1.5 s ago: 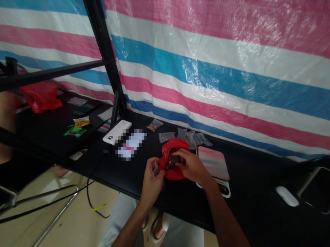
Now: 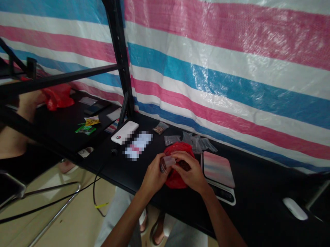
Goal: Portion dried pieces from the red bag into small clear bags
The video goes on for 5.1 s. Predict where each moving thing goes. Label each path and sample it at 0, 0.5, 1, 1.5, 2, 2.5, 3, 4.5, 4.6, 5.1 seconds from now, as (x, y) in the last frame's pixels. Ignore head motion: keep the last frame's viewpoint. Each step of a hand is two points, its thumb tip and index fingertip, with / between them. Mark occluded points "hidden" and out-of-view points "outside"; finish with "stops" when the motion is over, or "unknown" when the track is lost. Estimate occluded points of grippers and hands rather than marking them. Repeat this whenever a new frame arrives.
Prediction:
small clear zip bag: (163, 166) (159, 162) (162, 163) (161, 160) (160, 159) (158, 156) (164, 162) (166, 161) stops
small clear plastic scoop: (170, 161) (181, 171) (183, 159) (179, 161) (178, 160) (176, 160) (175, 161) hidden hidden (181, 160)
left hand: (169, 165)/(168, 158) (166, 160)/(162, 155) (167, 163)/(167, 157) (167, 158)/(166, 155) (169, 157)/(164, 156) (166, 154)/(162, 152) (170, 161)/(169, 158) (166, 162)/(167, 156) (168, 163)/(171, 158) (168, 161)/(170, 161)
right hand: (172, 165)/(171, 158) (183, 172)/(180, 166) (186, 161)/(182, 154) (183, 163)/(177, 155) (181, 163)/(176, 155) (178, 163)/(175, 155) (177, 165)/(174, 156) (175, 167)/(173, 166) (180, 164)/(176, 163) (184, 164)/(178, 154)

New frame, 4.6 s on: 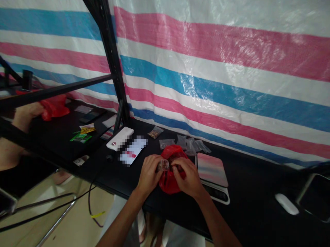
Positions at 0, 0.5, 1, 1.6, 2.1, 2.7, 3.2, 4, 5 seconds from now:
small clear zip bag: (163, 165) (163, 166) (163, 164) (163, 161) (166, 164) (168, 163) (213, 158) (211, 164) (212, 163)
left hand: (163, 167)/(165, 162) (163, 165)/(165, 165) (161, 166)/(164, 159) (163, 164)/(162, 154) (169, 171)/(168, 156) (168, 170)/(167, 156) (166, 165)/(167, 157) (162, 164)/(168, 163) (165, 167)/(170, 160)
right hand: (174, 167)/(170, 167) (178, 167)/(172, 157) (175, 177)/(172, 176) (172, 168)/(170, 163) (173, 163)/(174, 157) (175, 163)/(176, 150) (214, 154)/(217, 141) (219, 162)/(211, 152) (208, 167)/(204, 155)

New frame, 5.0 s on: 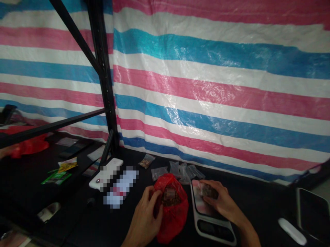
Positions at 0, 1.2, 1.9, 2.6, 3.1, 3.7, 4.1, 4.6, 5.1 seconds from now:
small clear zip bag: (208, 191) (176, 200) (176, 197) (185, 194) (205, 192) (203, 191) (204, 192) (201, 188) (184, 198)
left hand: (159, 204)/(164, 194) (154, 200)/(160, 199) (153, 200)/(161, 197) (154, 201)/(161, 198) (154, 200)/(161, 198) (151, 199)/(157, 197) stops
right hand: (205, 197)/(199, 182) (175, 203)/(169, 190) (177, 201)/(170, 185) (184, 194)/(178, 185) (208, 190)/(199, 176) (208, 194)/(198, 184) (207, 198)/(196, 182) (197, 191)/(192, 181) (182, 200)/(175, 184)

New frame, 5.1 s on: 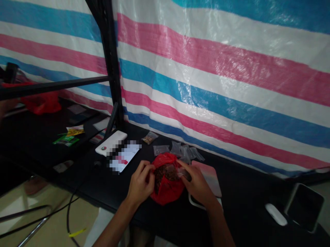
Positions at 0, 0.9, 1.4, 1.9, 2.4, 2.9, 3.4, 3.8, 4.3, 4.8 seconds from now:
small clear zip bag: (183, 174) (202, 170) (206, 175) (206, 172) (205, 171) (182, 174) (181, 174) (201, 171) (207, 176) (208, 177)
right hand: (180, 175)/(176, 161) (206, 173)/(198, 161) (214, 171)/(206, 163) (209, 174)/(202, 164) (203, 172)/(199, 162) (182, 176)/(176, 161) (181, 176)/(174, 162) (203, 174)/(194, 163) (212, 181)/(202, 164) (211, 181)/(202, 165)

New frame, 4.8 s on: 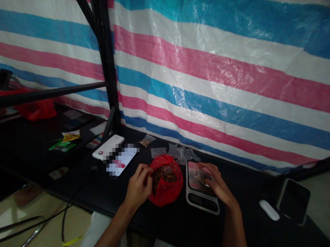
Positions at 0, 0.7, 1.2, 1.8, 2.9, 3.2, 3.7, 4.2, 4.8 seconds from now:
small clear zip bag: (203, 176) (202, 176) (172, 169) (164, 178) (165, 176) (165, 178) (165, 178) (164, 178) (148, 135)
left hand: (148, 173)/(153, 173) (148, 173)/(153, 173) (168, 174)/(170, 171) (157, 172)/(160, 178) (160, 171)/(163, 174) (160, 172)/(164, 174) (161, 174)/(166, 172) (161, 177)/(162, 182) (146, 126)/(146, 127)
right hand: (206, 180)/(197, 166) (201, 177)/(198, 168) (173, 174)/(176, 175) (169, 170)/(169, 172) (170, 169)/(168, 173) (168, 171)/(167, 174) (167, 174)/(165, 176) (166, 176)/(164, 178) (186, 165)/(181, 162)

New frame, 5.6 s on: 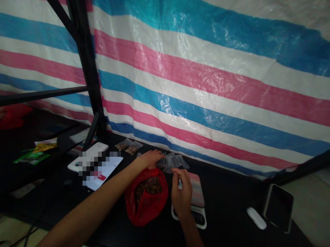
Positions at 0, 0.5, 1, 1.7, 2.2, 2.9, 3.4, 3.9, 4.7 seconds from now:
small clear plastic scoop: (152, 183) (152, 183) (152, 183) (152, 183) (152, 183) (151, 184) (147, 189) (148, 187) (138, 193)
small clear zip bag: (162, 162) (163, 156) (147, 183) (130, 204) (128, 219) (125, 194) (122, 193) (126, 191) (134, 197)
left hand: (155, 164)/(166, 159) (157, 162)/(164, 152) (137, 196)/(146, 180) (111, 209)/(132, 189) (130, 214)/(134, 204) (133, 193)/(130, 192) (133, 187)/(130, 189) (135, 185)/(133, 185) (133, 196)/(139, 186)
right hand: (176, 173)/(170, 171) (166, 181)/(163, 173) (148, 196)/(146, 181) (135, 214)/(129, 203) (131, 220)/(125, 221) (152, 189)/(147, 181) (149, 194)/(143, 185) (148, 192)/(143, 181) (144, 197)/(134, 190)

